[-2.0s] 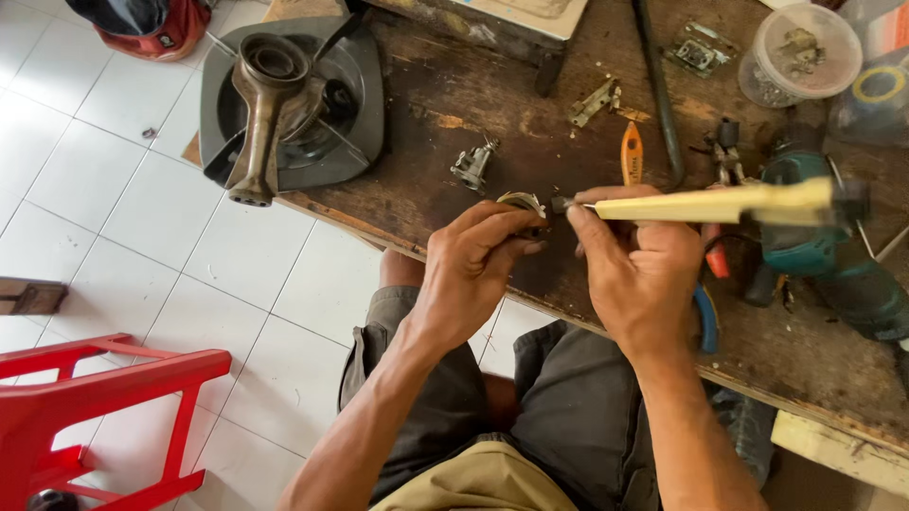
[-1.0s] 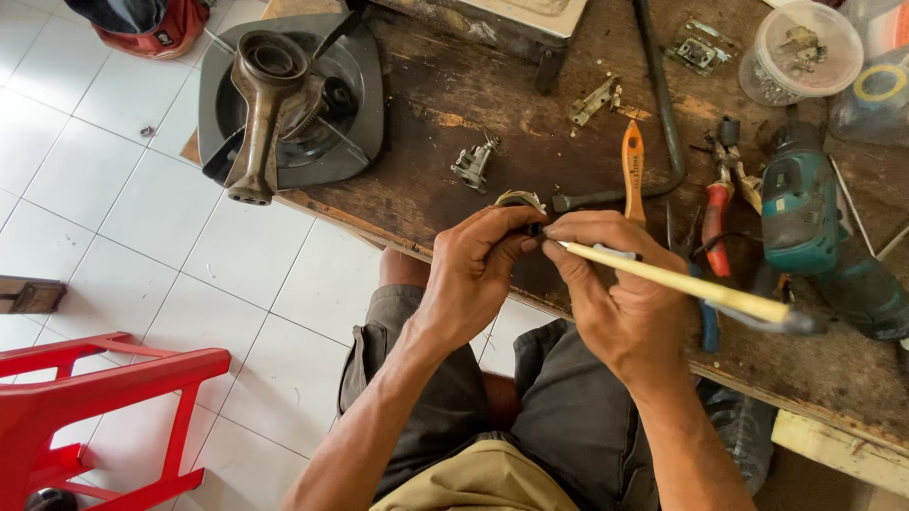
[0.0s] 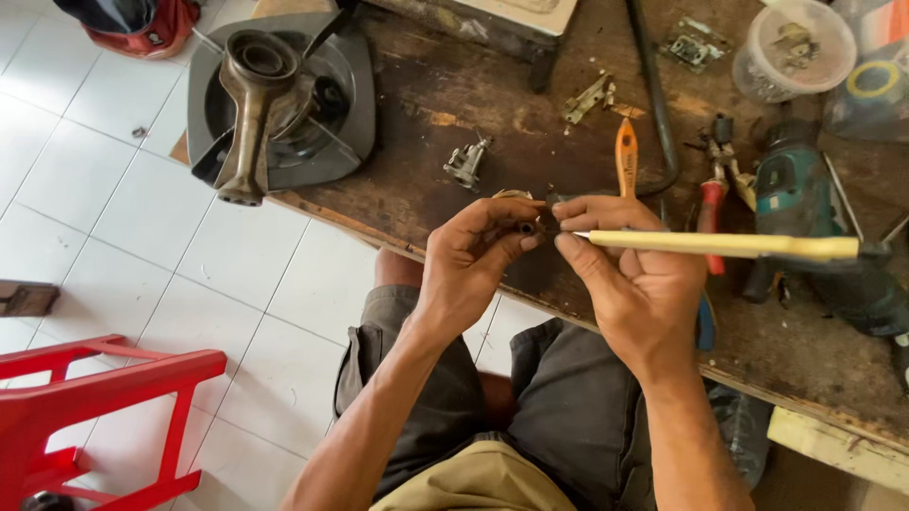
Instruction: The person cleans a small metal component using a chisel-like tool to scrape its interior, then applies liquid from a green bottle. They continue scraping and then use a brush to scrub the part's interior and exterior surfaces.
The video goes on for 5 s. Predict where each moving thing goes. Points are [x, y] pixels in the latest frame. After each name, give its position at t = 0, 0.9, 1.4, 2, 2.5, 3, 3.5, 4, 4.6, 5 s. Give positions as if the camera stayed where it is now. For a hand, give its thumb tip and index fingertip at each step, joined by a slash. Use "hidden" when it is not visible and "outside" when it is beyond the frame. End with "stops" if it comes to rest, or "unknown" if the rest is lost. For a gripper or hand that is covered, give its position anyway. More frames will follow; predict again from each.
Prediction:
small cylindrical metal valve part: [524, 229] [490, 204] [505, 206] [503, 208] [515, 214] [505, 329] [492, 260] [497, 229] [511, 228] [510, 225]
yellow utility knife: [717, 244] [638, 148] [631, 152] stops
green plastic Frestea bottle: hidden hidden hidden outside outside outside outside [624, 307] [619, 296] [639, 287]
left hand: [533, 239]/[534, 218] [502, 211]/[501, 183] [512, 212]/[508, 197] [515, 214]/[495, 210] [522, 222]/[522, 205] [518, 335]/[507, 328] [506, 267]/[513, 243] [508, 237]/[521, 213] stops
right hand: [564, 235]/[566, 231] [620, 210]/[661, 160] [881, 268]/outside [849, 268]/[873, 242] [845, 86]/outside outside outside [597, 336]/[632, 245] [607, 319]/[616, 231] [625, 309]/[611, 215]

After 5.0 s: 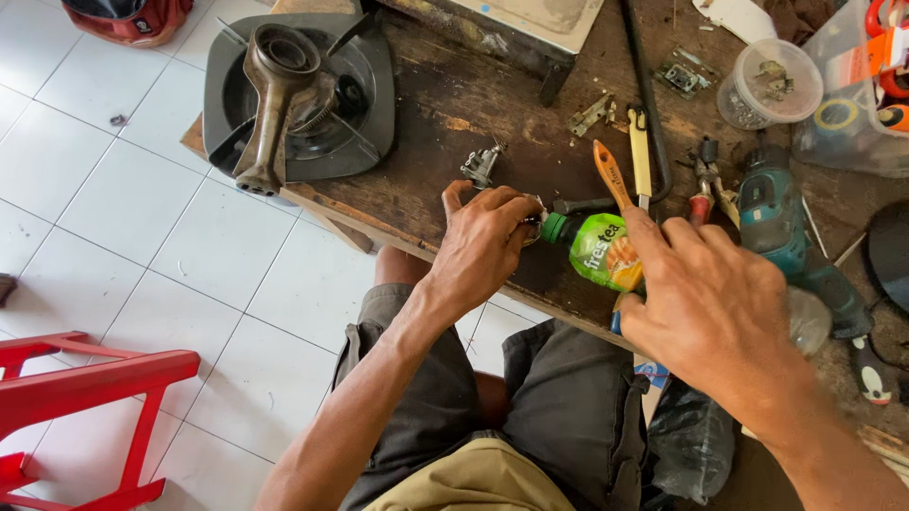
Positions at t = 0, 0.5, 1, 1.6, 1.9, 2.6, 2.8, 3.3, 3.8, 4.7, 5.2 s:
small cylindrical metal valve part: [530, 220] [532, 220] [534, 219] [534, 217] [536, 217] [534, 219] [530, 218] [534, 212] [538, 206] [529, 205] [521, 198]
green plastic Frestea bottle: [665, 273] [674, 259] [680, 257] [680, 253] [684, 254] [686, 255] [686, 253] [796, 29] outside [751, 6] [751, 6]
left hand: [524, 227]/[541, 214] [530, 229]/[540, 218] [524, 215]/[547, 211] [530, 213]/[543, 210] [529, 219]/[549, 207] [529, 224]/[546, 212] [530, 223]/[542, 215] [542, 225]/[549, 212] [536, 210]/[556, 192] [532, 213]/[541, 192] [525, 205]/[528, 190]
right hand: [640, 299]/[630, 211] [656, 284]/[634, 198] [666, 275]/[642, 198] [662, 271]/[638, 192] [663, 275]/[640, 195] [664, 277]/[646, 196] [645, 294]/[651, 199] [795, 7]/outside outside [774, 33]/[797, 8] [631, 195]/[647, 178]

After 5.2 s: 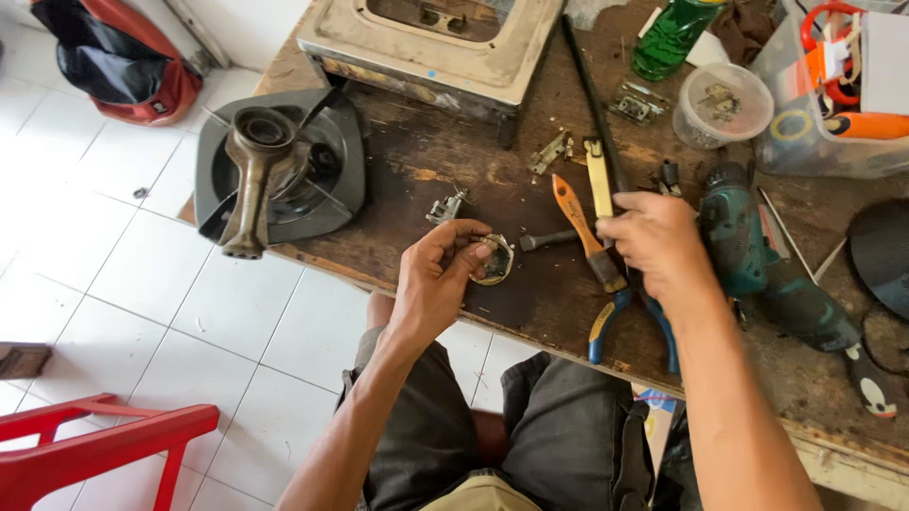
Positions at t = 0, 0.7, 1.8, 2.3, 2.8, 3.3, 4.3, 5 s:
small cylindrical metal valve part: [479, 240] [490, 253] [491, 246] stops
yellow utility knife: [599, 189] [621, 255] [649, 261] [595, 282] [627, 254] [650, 278] [617, 285] [587, 322]
left hand: [484, 246]/[485, 232] [499, 253]/[505, 234] [497, 256]/[496, 232] [496, 259]/[505, 241] [495, 257]/[504, 237] [500, 258]/[499, 235] [496, 253]/[505, 233] [493, 251]/[505, 235]
right hand: [597, 223]/[616, 203] [524, 257]/[534, 249] [540, 250]/[555, 246] [531, 253]/[534, 246] [518, 258]/[535, 248] [538, 253]/[553, 246] [541, 261]/[548, 248] [524, 263]/[516, 250]

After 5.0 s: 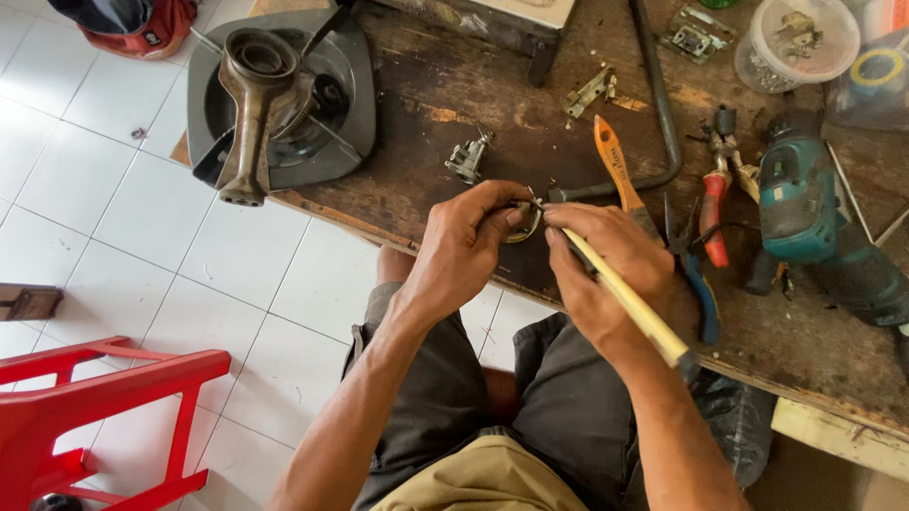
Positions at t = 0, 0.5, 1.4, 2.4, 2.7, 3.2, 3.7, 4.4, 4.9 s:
yellow utility knife: [622, 291] [611, 301] [648, 261] [636, 296] [634, 300] [659, 257] [631, 304] [659, 300] [675, 278]
left hand: [516, 208]/[530, 190] [514, 211]/[528, 193] [516, 208]/[527, 185] [528, 217]/[533, 191] [529, 219]/[533, 191] [534, 216]/[536, 189] [530, 218]/[531, 200] [531, 220]/[535, 199] [541, 224]/[544, 200]
right hand: [554, 222]/[546, 207] [549, 230]/[546, 218] [568, 228]/[573, 213] [557, 231]/[565, 217] [558, 232]/[567, 221] [572, 223]/[575, 210] [556, 233]/[558, 218] [572, 239]/[579, 225] [580, 237]/[593, 221]

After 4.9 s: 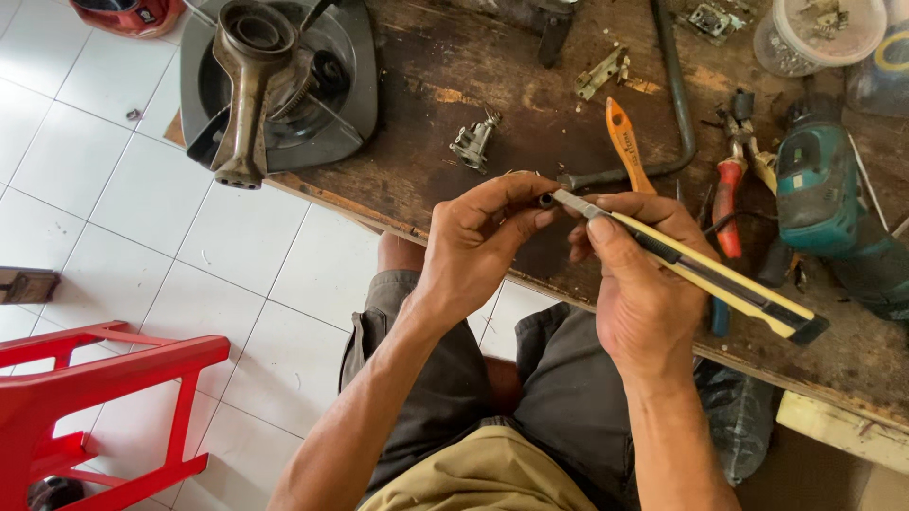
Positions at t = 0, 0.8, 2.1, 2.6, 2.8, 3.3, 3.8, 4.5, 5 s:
yellow utility knife: [692, 267] [677, 276] [686, 270] [709, 267] [707, 258] [700, 269] [697, 273] [655, 271] [692, 276]
left hand: [550, 209]/[555, 184] [559, 212]/[563, 183] [548, 218]/[551, 192] [545, 217]/[546, 190] [545, 214]/[549, 191] [545, 215]/[554, 196] [540, 213]/[551, 191] [529, 202]/[546, 188] [551, 215]/[544, 197]
right hand: [592, 223]/[606, 207] [579, 223]/[592, 210] [589, 217]/[604, 200] [580, 212]/[594, 205] [578, 215]/[588, 207] [574, 217]/[575, 205] [572, 222]/[578, 209] [535, 248]/[534, 233] [568, 220]/[571, 209]

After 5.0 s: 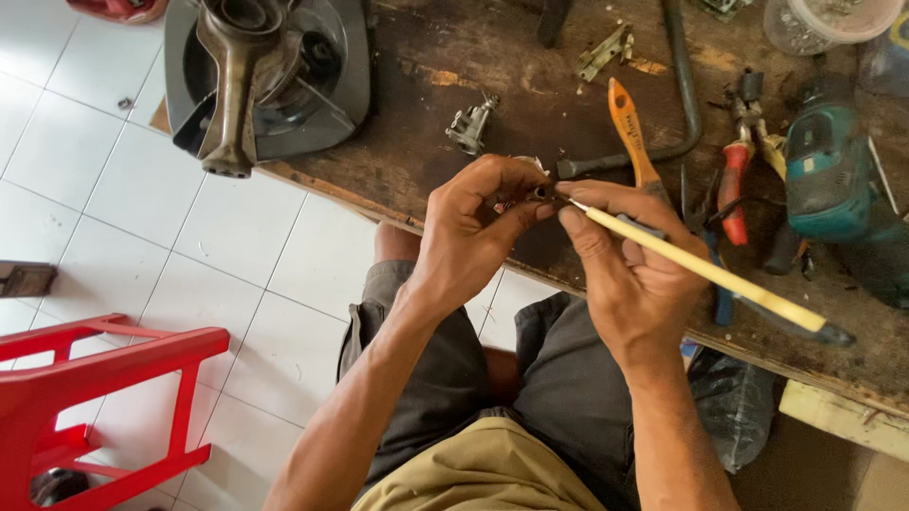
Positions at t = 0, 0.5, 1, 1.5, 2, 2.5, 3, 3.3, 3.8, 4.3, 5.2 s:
yellow utility knife: [700, 267] [714, 273] [653, 298] [715, 265] [740, 205] [722, 213] [723, 219] [736, 208] [724, 193] [735, 210] [725, 208]
left hand: [552, 203]/[545, 184] [545, 197]/[547, 183] [539, 204]/[540, 193] [538, 207]/[552, 189] [543, 208]/[558, 192] [521, 215]/[554, 197] [529, 212]/[558, 198] [533, 208]/[551, 188] [529, 201]/[560, 187] [538, 212]/[550, 194] [518, 211]/[558, 199]
right hand: [570, 209]/[574, 196] [582, 215]/[583, 197] [554, 228]/[560, 212] [571, 221]/[579, 207] [576, 200]/[589, 195] [563, 207]/[572, 203] [570, 203]/[577, 202] [575, 200]/[589, 198] [566, 198]/[575, 201] [575, 202]/[588, 201] [562, 210]/[574, 208]

